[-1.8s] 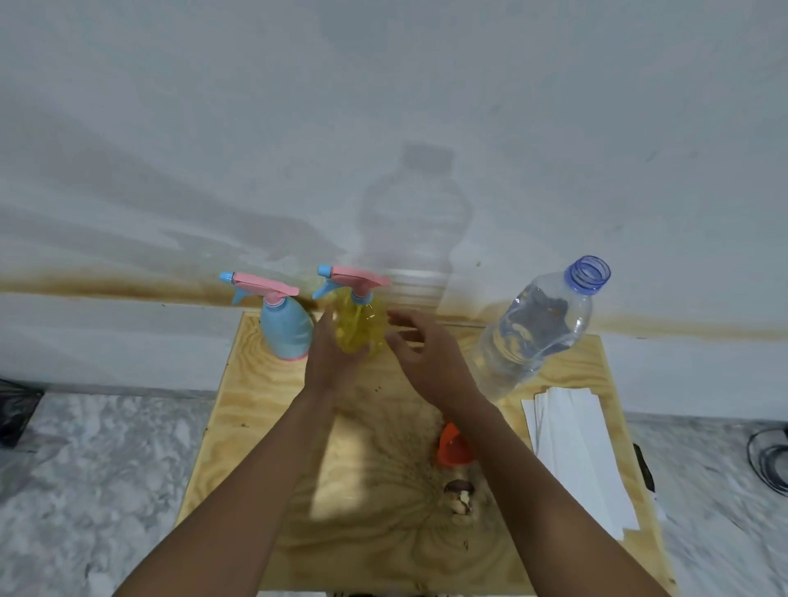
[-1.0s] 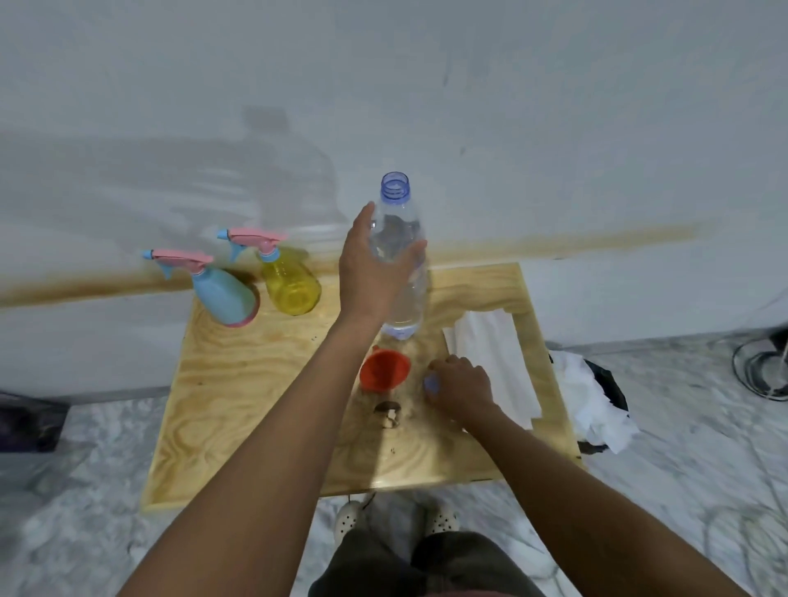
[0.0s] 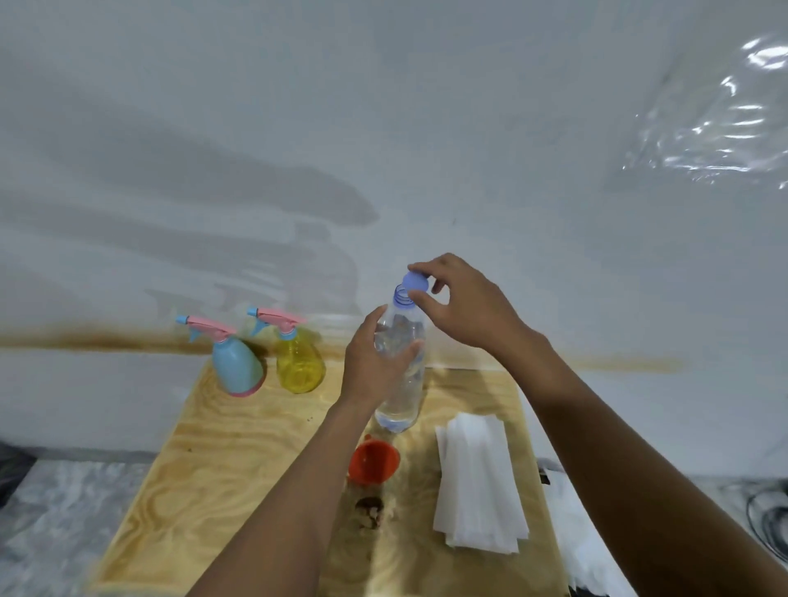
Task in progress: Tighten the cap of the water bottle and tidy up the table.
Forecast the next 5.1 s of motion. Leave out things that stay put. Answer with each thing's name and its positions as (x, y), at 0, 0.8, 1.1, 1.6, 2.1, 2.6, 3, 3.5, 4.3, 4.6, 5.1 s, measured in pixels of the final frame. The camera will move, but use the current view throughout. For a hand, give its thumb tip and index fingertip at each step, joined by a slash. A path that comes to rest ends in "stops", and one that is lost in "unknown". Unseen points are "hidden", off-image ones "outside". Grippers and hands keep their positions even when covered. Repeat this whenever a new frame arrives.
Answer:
clear plastic water bottle: (400, 362) (402, 361) (400, 361) (399, 361) (399, 361) (398, 358) (400, 354) (400, 352) (386, 316) (387, 321) (388, 323)
blue bottle cap: (415, 282) (409, 292) (406, 290) (404, 293) (404, 293) (405, 295) (406, 295) (406, 296) (386, 259) (387, 265) (391, 260)
red funnel: (373, 462) (373, 462) (373, 462) (373, 462) (373, 462) (373, 462) (373, 462) (369, 454) (349, 379) stops
left hand: (421, 339)/(387, 306) (422, 338)/(387, 305) (419, 338)/(384, 305) (419, 339)/(383, 306) (419, 340)/(382, 307) (364, 356)/(346, 357) (379, 421)/(357, 443) (374, 427)/(365, 438) (343, 366)/(341, 370) (345, 363)/(343, 368) (370, 412)/(357, 396)
right hand: (414, 289)/(409, 267) (398, 299)/(401, 280) (396, 300)/(393, 276) (385, 297)/(394, 283) (391, 296)/(400, 281) (408, 353)/(430, 328) (383, 396)/(413, 355) (380, 380)/(406, 345) (368, 329)/(394, 307) (369, 333)/(393, 310) (397, 348)/(419, 328)

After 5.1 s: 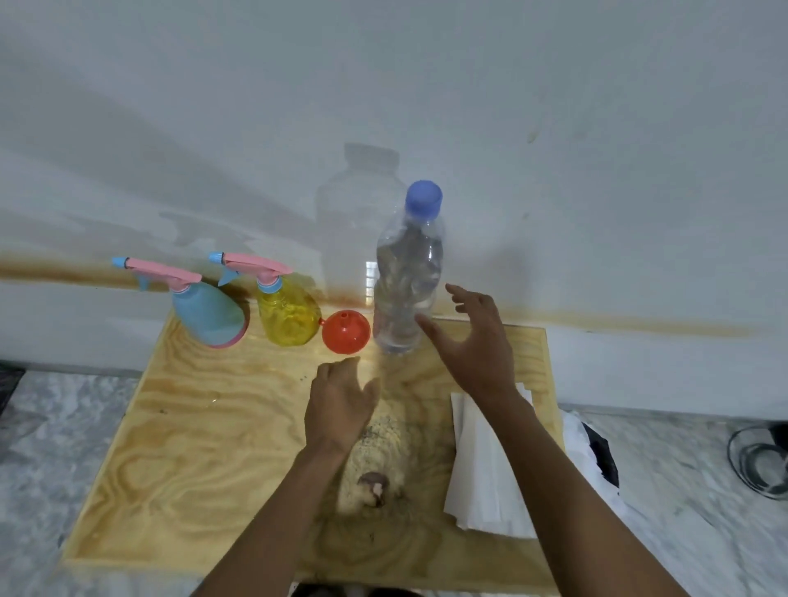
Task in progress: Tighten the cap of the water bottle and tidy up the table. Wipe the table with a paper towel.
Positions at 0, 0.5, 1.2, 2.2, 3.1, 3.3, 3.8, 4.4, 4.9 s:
white paper towel sheet: (490, 468) (490, 468) (490, 468) (504, 458) (600, 461) (600, 459) (435, 488) (247, 488) (240, 379)
left hand: (377, 382)/(360, 359) (415, 478)/(385, 435) (412, 481)/(383, 436) (486, 516)/(472, 464) (485, 520)/(473, 469) (492, 524)/(468, 459) (418, 483)/(436, 464) (219, 473)/(222, 459) (176, 461)/(134, 411)
right hand: (418, 319)/(446, 287) (499, 470)/(507, 457) (497, 470)/(500, 465) (541, 473)/(540, 468) (654, 454)/(645, 448) (638, 438)/(626, 435) (443, 444)/(439, 434) (261, 465)/(252, 453) (252, 382)/(247, 364)

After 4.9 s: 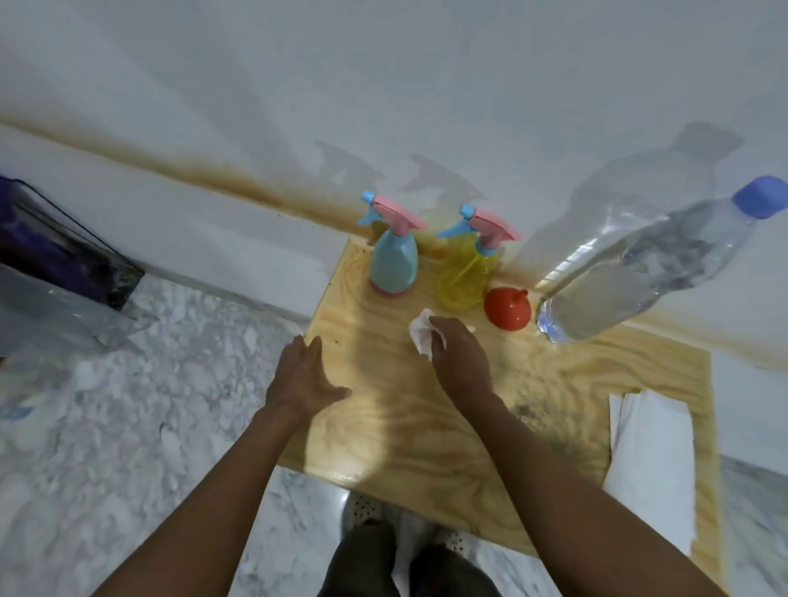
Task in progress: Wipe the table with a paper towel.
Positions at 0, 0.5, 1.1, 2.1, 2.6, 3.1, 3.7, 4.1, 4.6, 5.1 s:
white paper towel sheet: (426, 331) (391, 333) (391, 349) (380, 339) (384, 322) (369, 350) (520, 368) (762, 500) outside outside
left hand: (355, 390)/(314, 336) (353, 390)/(315, 334) (352, 389)/(314, 334) (353, 389)/(314, 334) (352, 388)/(313, 333) (353, 390)/(316, 333) (443, 386)/(428, 347) (661, 482)/(645, 433) (715, 502)/(688, 436) (689, 493)/(672, 445)
right hand: (435, 337)/(428, 318) (392, 349)/(382, 323) (397, 387)/(378, 362) (379, 351)/(372, 325) (393, 343)/(385, 335) (380, 360)/(369, 359) (521, 381)/(521, 369) (755, 508)/(770, 502) outside outside

